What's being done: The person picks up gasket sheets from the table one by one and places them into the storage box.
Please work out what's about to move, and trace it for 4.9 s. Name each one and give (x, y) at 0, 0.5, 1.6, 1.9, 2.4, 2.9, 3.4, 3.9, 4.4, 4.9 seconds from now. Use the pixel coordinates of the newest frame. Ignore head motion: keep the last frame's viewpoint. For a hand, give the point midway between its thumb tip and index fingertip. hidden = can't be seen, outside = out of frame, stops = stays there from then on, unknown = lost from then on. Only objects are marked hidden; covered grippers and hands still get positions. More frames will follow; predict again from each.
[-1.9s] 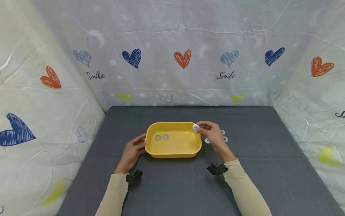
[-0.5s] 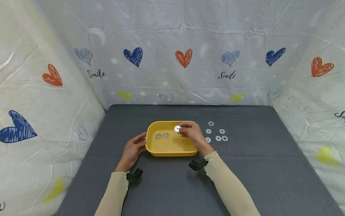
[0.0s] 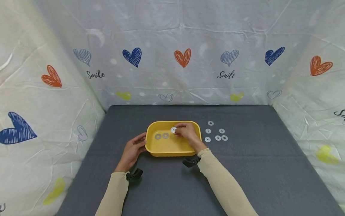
right hand: (164, 128) (165, 131) (167, 129) (168, 129) (179, 129) (191, 128) (204, 128) (213, 129) (217, 131) (215, 134)

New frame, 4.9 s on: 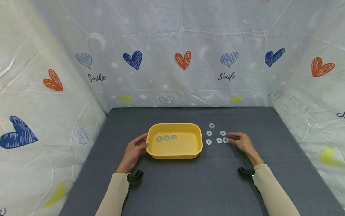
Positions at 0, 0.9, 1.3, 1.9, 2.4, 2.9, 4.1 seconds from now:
silver ring gasket: (226, 140) (226, 140) (227, 140) (229, 139) (225, 138) (219, 134) (197, 130)
right hand: (216, 136) (214, 138) (216, 138) (218, 137) (215, 135) (209, 131) (188, 127)

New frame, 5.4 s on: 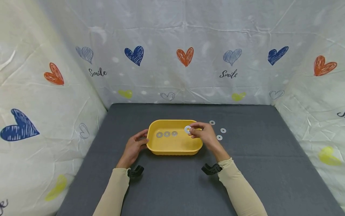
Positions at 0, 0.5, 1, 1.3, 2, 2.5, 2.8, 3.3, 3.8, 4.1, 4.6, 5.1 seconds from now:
silver ring gasket: (188, 129) (181, 131) (171, 132) (166, 133) (157, 136) (156, 142) stops
right hand: (179, 127) (172, 129) (163, 129) (157, 130) (148, 133) (147, 139) (148, 139) (151, 135) (153, 128) (158, 125) (172, 121) (183, 121)

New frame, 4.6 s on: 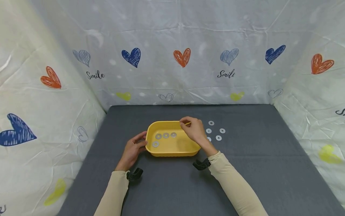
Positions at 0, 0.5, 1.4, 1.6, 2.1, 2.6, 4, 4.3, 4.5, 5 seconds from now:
right hand: (170, 122) (181, 121) (203, 123) (206, 124) (210, 126) (211, 127) (212, 130) (213, 129) (213, 129) (210, 127)

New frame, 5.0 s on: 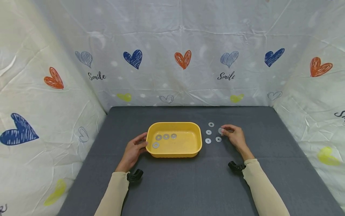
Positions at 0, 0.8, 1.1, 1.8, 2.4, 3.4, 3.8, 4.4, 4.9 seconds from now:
silver ring gasket: (221, 131) (214, 129) (209, 127) (194, 129) (183, 130) (169, 135) (166, 136) (164, 142) (164, 144)
right hand: (210, 128) (202, 126) (198, 126) (183, 126) (174, 127) (160, 132) (157, 133) (155, 139) (155, 140)

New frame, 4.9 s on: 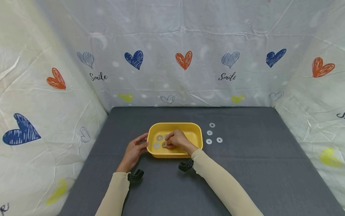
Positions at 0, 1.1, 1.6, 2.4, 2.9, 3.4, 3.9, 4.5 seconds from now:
right hand: (156, 140) (171, 130) (187, 127) (200, 124) stops

